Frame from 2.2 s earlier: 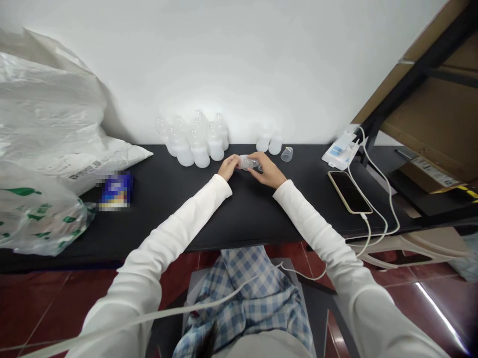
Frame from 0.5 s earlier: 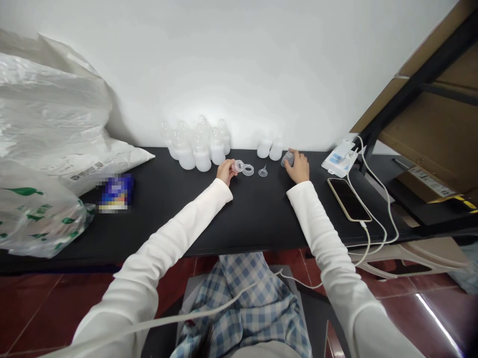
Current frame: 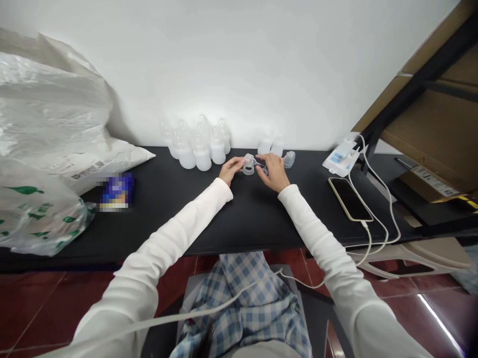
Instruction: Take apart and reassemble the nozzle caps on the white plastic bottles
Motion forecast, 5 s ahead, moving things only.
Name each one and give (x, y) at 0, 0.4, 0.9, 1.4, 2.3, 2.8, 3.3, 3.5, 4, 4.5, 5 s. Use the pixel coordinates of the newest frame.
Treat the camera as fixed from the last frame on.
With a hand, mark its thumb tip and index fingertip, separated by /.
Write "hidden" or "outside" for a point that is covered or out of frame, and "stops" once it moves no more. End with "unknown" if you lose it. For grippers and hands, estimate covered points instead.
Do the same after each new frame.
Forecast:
white plastic bottle: (202, 156) (202, 156) (202, 156) (202, 156) (202, 156) (203, 152) (243, 165) (245, 167) (246, 171) (237, 170) (241, 169)
clear dome cap: (200, 133) (200, 133) (200, 133) (200, 133) (200, 133) (202, 131) (265, 168) (265, 168) (266, 168) (259, 169) (263, 167)
white screw ring: (248, 160) (248, 166) (243, 169) (232, 162) (245, 171) stops
white screw ring: (201, 143) (201, 143) (201, 143) (201, 143) (201, 143) (202, 140) (258, 168) (259, 168) (259, 169) (251, 168) (255, 167)
clear nozzle tip: (255, 162) (253, 166) (248, 170) (280, 160) hidden hidden hidden hidden hidden hidden hidden
left hand: (247, 160)/(243, 163) (250, 163)/(243, 160) (248, 156)/(243, 169) (232, 152)/(229, 160) (237, 160)/(228, 148) (212, 160)/(194, 152) (241, 169)/(251, 163) (245, 171)/(254, 164) (250, 180)/(253, 161) (240, 177)/(242, 161) (243, 176)/(245, 160)
right hand: (258, 165)/(257, 157) (252, 168)/(251, 162) (251, 171)/(246, 173) (276, 158)/(273, 156) (276, 158)/(273, 158) (272, 159)/(269, 159) (268, 161)/(261, 161) (270, 157)/(266, 166) (269, 159)/(264, 167) (256, 173)/(250, 166) (258, 168)/(258, 157)

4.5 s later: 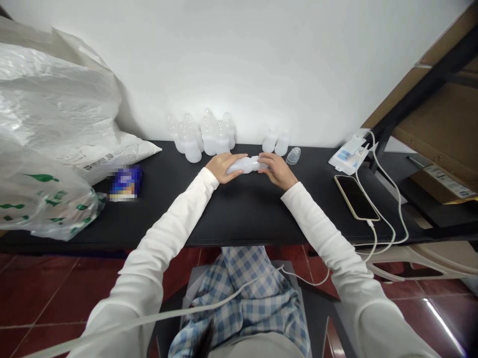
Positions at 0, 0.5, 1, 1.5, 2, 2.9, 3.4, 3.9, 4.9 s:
white plastic bottle: (240, 165) (245, 164) (241, 153) (252, 142) (258, 141) stops
clear dome cap: (263, 164) (268, 163) (286, 147) (305, 146) (298, 150) (262, 169) (259, 168) (266, 165) (262, 165)
white screw ring: (255, 163) (259, 163) (279, 146) (303, 142) (297, 146) (255, 169) (251, 168) (258, 165) (253, 164)
left hand: (243, 172)/(246, 156) (247, 171)/(249, 156) (243, 160)/(238, 144) (255, 146)/(248, 137) (257, 146)/(252, 134) (255, 164)/(249, 172) (251, 162)/(244, 170) (258, 171)/(255, 171) (250, 173)/(248, 170)
right hand: (260, 169)/(254, 162) (263, 163)/(263, 152) (284, 152)/(281, 148) (296, 145)/(309, 138) (289, 147)/(299, 141) (256, 166)/(269, 172) (253, 170)/(263, 171) (260, 161)/(266, 162) (254, 171)/(255, 162)

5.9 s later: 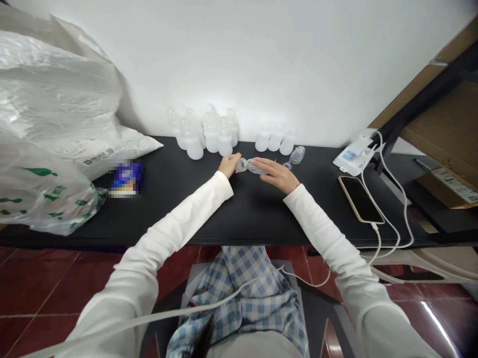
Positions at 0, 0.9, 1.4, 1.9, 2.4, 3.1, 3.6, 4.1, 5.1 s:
white plastic bottle: (193, 146) (193, 146) (193, 146) (193, 146) (193, 146) (193, 146) (193, 146) (194, 143) (249, 160)
clear dome cap: (255, 166) (300, 153) stops
clear dome cap: (189, 124) (189, 124) (189, 124) (189, 124) (189, 124) (189, 124) (189, 124) (190, 124) (275, 164)
white screw ring: (241, 165) (242, 152) (253, 158) (256, 162) (242, 160) (239, 162) stops
white screw ring: (191, 134) (191, 134) (191, 134) (191, 134) (191, 134) (191, 134) (191, 134) (192, 133) (267, 163)
clear nozzle tip: (243, 165) (249, 151) (259, 159) (261, 163) (276, 156) (279, 162) stops
left hand: (242, 155)/(239, 165) (241, 148)/(238, 156) (253, 159)/(245, 153) (260, 164)/(257, 155) (242, 150)/(241, 160) (241, 168)/(238, 161) (238, 166)/(237, 156) (214, 154)/(202, 138) (244, 166)/(251, 160)
right hand: (260, 175)/(250, 174) (298, 151)/(303, 142) (266, 163)/(264, 153) (260, 166)/(261, 163) (273, 158)/(274, 156) (286, 157)/(281, 150) (268, 166)/(262, 166) (263, 171)/(253, 167) (285, 154)/(271, 156)

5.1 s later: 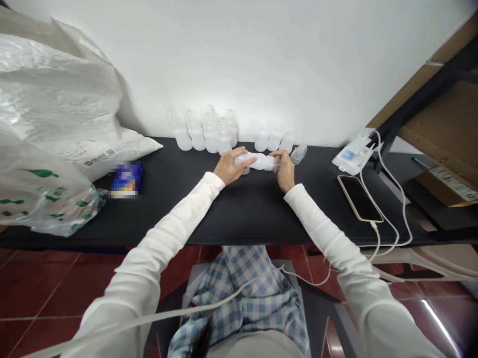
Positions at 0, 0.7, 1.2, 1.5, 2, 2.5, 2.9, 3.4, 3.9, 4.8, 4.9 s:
white plastic bottle: (248, 160) (243, 166) (240, 161) (241, 160) (242, 142) (267, 143) (272, 145) stops
clear dome cap: (274, 164) (268, 168) (264, 161) (267, 160) (296, 147) (310, 146) (307, 149) (285, 156) (266, 166) stops
white screw ring: (267, 163) (262, 167) (257, 161) (260, 160) (291, 142) (309, 142) (306, 144) (280, 155) (259, 166) stops
left hand: (244, 166)/(251, 160) (238, 157)/(241, 158) (227, 146)/(233, 157) (227, 141)/(234, 156) (244, 152)/(233, 143) (267, 154)/(264, 143) (268, 155)/(266, 149) (270, 161)/(268, 161) (263, 154)/(253, 167) (260, 155)/(253, 163) (258, 156)/(252, 164)
right hand: (284, 153)/(270, 155) (269, 161)/(265, 162) (267, 163)/(256, 161) (268, 162)/(258, 164) (288, 149)/(300, 133) (304, 146)/(314, 134) (301, 146)/(311, 141) (275, 154)/(279, 154) (262, 160)/(267, 166) (260, 163)/(263, 159) (259, 164)/(262, 167)

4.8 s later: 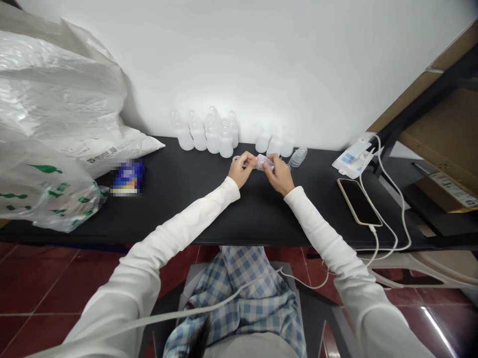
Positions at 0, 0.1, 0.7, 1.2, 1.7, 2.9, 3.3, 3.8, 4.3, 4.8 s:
clear dome cap: (268, 164) (267, 165) (260, 168) (298, 155) stops
white screw ring: (261, 162) (259, 163) (251, 165) (242, 159) (242, 162) (252, 161) (252, 163) (243, 168) (228, 167) (232, 167)
clear nozzle tip: hidden hidden hidden (244, 159) (243, 162) (258, 161) (256, 164) (259, 166) (261, 169) (262, 170)
left hand: (261, 157)/(254, 165) (259, 157)/(253, 166) (257, 151)/(246, 165) (241, 146)/(236, 160) (240, 149)/(235, 163) (254, 161)/(250, 163) (255, 158)/(243, 159) (244, 155)/(242, 164) (232, 167)/(226, 162) (232, 171)/(226, 166)
right hand: (260, 165)/(264, 161) (259, 165)/(263, 168) (263, 170)/(253, 172) (300, 155)/(293, 147) (304, 154)/(299, 146) (256, 166)/(254, 157) (256, 167)/(254, 165) (261, 166)/(255, 166) (266, 172)/(259, 169) (267, 166)/(261, 165)

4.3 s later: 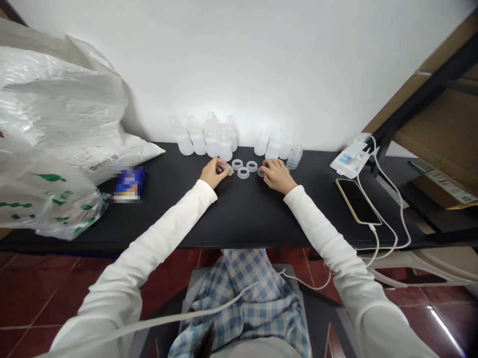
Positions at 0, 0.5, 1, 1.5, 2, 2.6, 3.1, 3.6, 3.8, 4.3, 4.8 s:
white plastic bottle: (225, 149) (225, 149) (226, 149) (230, 153) (240, 168) (237, 165) (237, 164) (233, 155) (233, 142) (259, 146) (266, 146)
clear cap with collar and nozzle: (224, 130) (224, 130) (225, 130) (247, 143) (263, 168) (258, 167) (258, 165) (269, 158) (291, 150) (313, 141) (310, 142)
left hand: (231, 170)/(225, 165) (232, 174)/(225, 169) (229, 155)/(219, 151) (233, 160)/(223, 148) (243, 174)/(236, 159) (225, 151)/(230, 159) (223, 152)/(228, 157) (217, 146)/(222, 151) (228, 145)/(224, 143) (258, 157)/(253, 146) (260, 157)/(257, 149)
right hand: (266, 174)/(258, 171) (266, 168)/(260, 167) (267, 167)/(261, 166) (267, 163)/(263, 158) (274, 161)/(271, 169) (262, 169)/(256, 170) (258, 171)/(260, 159) (274, 160)/(270, 160) (285, 153)/(292, 148) (304, 147)/(318, 141) (302, 148)/(314, 143)

